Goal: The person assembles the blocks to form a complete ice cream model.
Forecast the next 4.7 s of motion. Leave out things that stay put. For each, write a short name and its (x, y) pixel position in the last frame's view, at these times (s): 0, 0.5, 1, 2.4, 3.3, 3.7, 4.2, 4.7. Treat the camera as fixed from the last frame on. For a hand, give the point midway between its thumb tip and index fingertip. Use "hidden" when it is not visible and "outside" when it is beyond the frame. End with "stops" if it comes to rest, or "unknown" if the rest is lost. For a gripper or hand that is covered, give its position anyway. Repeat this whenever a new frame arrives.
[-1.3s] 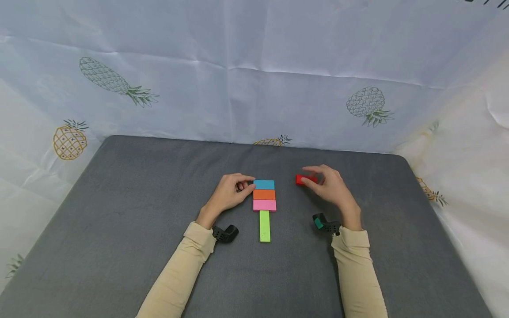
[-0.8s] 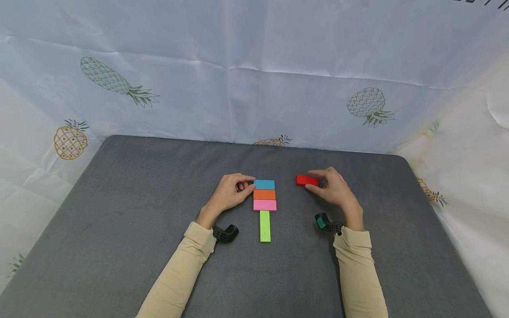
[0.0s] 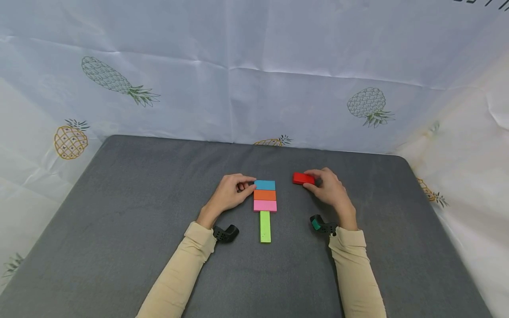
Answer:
red rectangular block: (304, 178) (289, 175) (283, 177) (276, 177) (269, 176) stops
right hand: (306, 180) (291, 176) (284, 178) (285, 177) (278, 177) stops

